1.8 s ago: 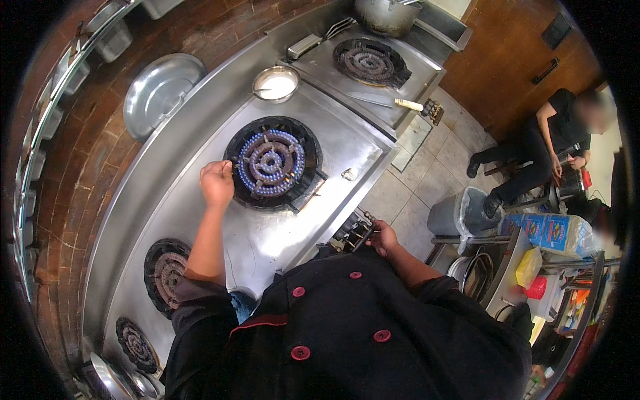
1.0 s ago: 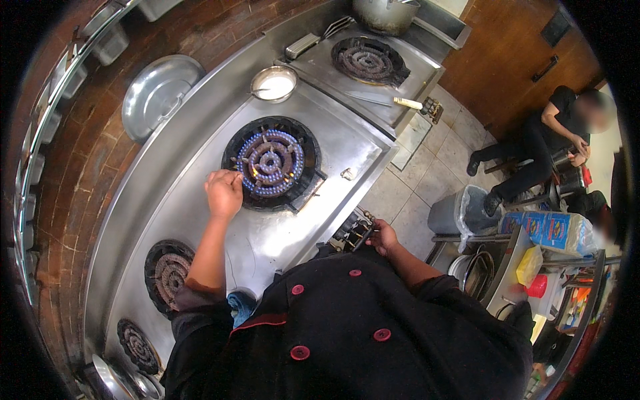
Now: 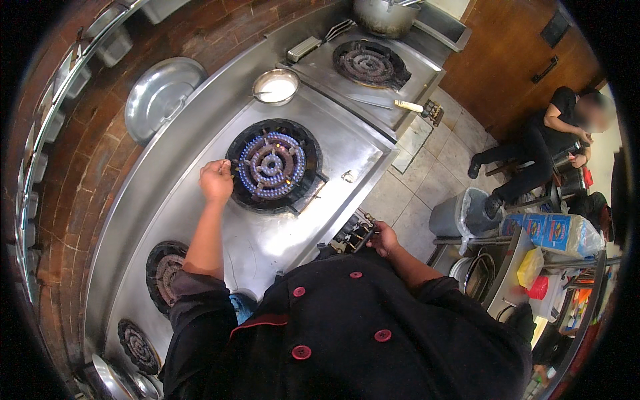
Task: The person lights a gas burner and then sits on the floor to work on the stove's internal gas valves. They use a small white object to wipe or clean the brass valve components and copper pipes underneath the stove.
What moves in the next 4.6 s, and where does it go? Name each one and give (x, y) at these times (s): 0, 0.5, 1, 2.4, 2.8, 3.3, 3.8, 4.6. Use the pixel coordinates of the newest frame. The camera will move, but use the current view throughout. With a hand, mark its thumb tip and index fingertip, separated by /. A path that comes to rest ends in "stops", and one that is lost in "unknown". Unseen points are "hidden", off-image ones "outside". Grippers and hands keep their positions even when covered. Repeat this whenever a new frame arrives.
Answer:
left hand: (227, 163)/(225, 164) (230, 162)/(228, 162) (242, 158)/(241, 158) (234, 179)/(233, 180) (241, 179)/(239, 180) (248, 168)/(247, 168) (228, 162)/(226, 164) (238, 176)/(236, 176)

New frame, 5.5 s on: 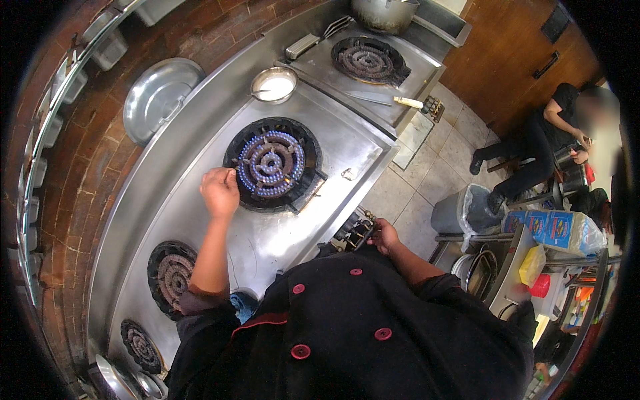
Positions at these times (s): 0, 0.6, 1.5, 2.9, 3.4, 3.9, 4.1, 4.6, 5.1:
thin dark bent wire: hidden (221, 236) (236, 218) (265, 230) stops
left hand: (232, 172)/(231, 172) (210, 213)/(208, 210) (249, 241)/(250, 232) (279, 257)/(278, 247) (306, 276)/(303, 274) (358, 265)/(357, 266) (365, 258)/(365, 261) (359, 261)/(358, 257) (350, 262)/(344, 254)
right hand: (376, 219)/(369, 224) (378, 218)/(368, 222) (378, 217)/(373, 224) (377, 217)/(369, 223) (376, 216)/(367, 225) (377, 221)/(372, 230) (382, 223)/(377, 229) (364, 248)/(362, 251) (346, 279)/(347, 279)

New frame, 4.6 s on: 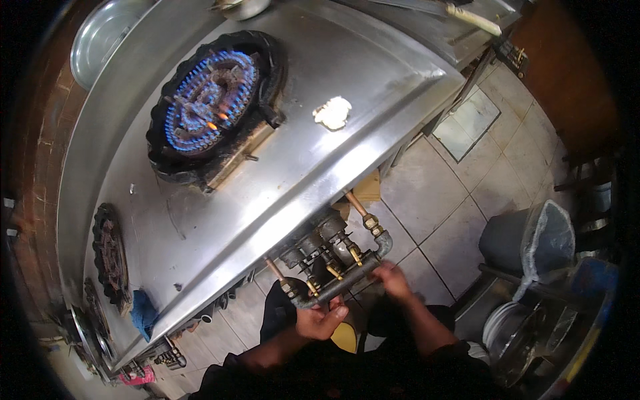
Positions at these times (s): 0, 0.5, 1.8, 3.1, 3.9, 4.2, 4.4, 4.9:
brass valve lever: (312, 288) (312, 288) (312, 288) (312, 288) (315, 275) stops
brass valve lever: (334, 272) (334, 272) (334, 272) (334, 272) (336, 267) (336, 265) (337, 263) (339, 258)
left hand: (340, 308)/(339, 300) (325, 303)/(322, 284) (344, 280)/(339, 268) (348, 285)/(351, 274) (349, 282)/(347, 279) stops
right hand: (375, 269)/(371, 271) (345, 299)/(346, 298) (358, 268)/(359, 268) (367, 298)/(369, 284) (336, 281)/(343, 267) (339, 275)/(340, 264) (355, 270)/(362, 258) (357, 267)/(360, 255)

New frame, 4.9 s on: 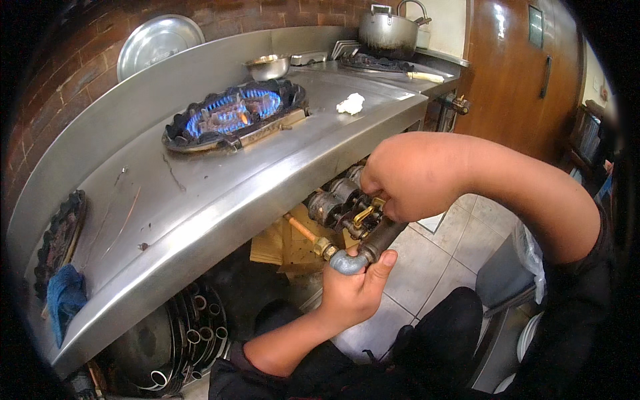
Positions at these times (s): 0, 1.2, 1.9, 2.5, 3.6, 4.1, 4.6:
thin copper wire: (128, 213) (128, 213) hidden hidden (146, 222) (143, 249) (146, 271)
left hand: (392, 253)/(386, 263) (379, 277)/(373, 272) (115, 225)/(108, 219) (118, 222)/(111, 226) (132, 239)/(123, 236) (125, 276)/(121, 259) (137, 296)/(130, 269)
right hand: (398, 206)/(396, 199) (416, 177)/(408, 156) (420, 198)/(417, 200) (441, 179)/(437, 179) (437, 190)/(430, 193) (426, 194)/(422, 197) (421, 197)/(417, 201)

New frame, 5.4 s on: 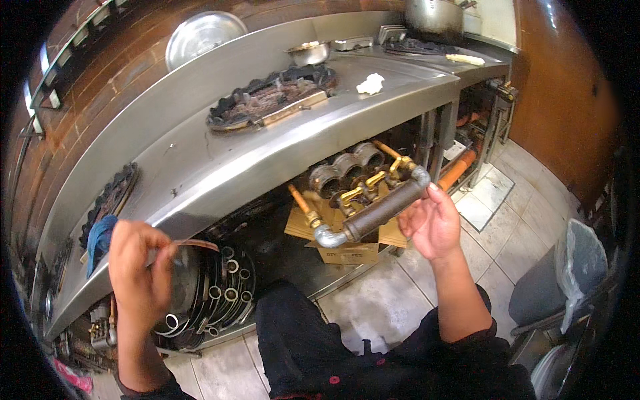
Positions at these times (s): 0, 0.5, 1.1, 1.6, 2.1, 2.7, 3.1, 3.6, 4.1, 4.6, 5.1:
crumpled white tissue: (370, 84) (370, 84) (370, 84) (370, 84) (412, 52) (412, 155) (380, 164) (374, 171) (422, 136) (453, 169) (457, 199)
thin copper wire: (194, 243) (341, 268) (281, 242) (250, 227) (271, 249) (308, 283) (341, 311) (345, 310) (350, 310) (222, 235) hidden
left hand: (171, 249)/(162, 249) (323, 268)/(319, 261) (326, 268)/(322, 262) (264, 248)/(264, 247) (291, 214)/(295, 213) (340, 285)/(340, 275) (351, 278)/(352, 271) (352, 276)/(350, 272) (355, 277)/(355, 269) (256, 239)/(260, 233) (302, 174)/(307, 173)
right hand: (434, 185)/(412, 185) (415, 182)/(408, 182) (436, 195)/(432, 193) (379, 66)/(386, 64) (414, 58)/(411, 47) (417, 166)/(411, 143) (385, 172)/(390, 167) (397, 180)/(393, 174) (436, 136)/(435, 133) (469, 161)/(456, 154) (433, 199)/(427, 179)

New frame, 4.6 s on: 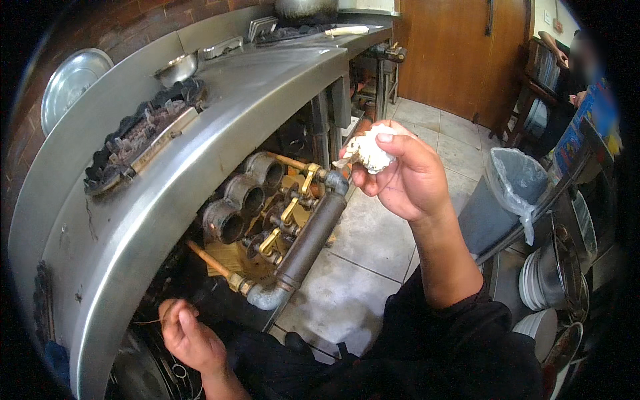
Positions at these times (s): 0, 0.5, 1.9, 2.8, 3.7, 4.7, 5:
crumpled white tissue: (370, 150) (394, 188) (344, 216) (346, 221) stops
brass valve lever: (269, 240) (269, 240) (292, 246) (295, 244) stops
left hand: (183, 311)/(183, 301) (199, 212)/(203, 208) (255, 208)/(251, 196) (198, 224)/(225, 194) (215, 204)/(235, 186) (261, 209)/(262, 190) (275, 215)/(280, 190)
right hand: (387, 136)/(369, 132) (364, 198)/(347, 176) (305, 215)/(334, 231) (306, 221)/(335, 229) (306, 222)/(335, 230) (307, 221)/(334, 229) (311, 219)/(336, 226)

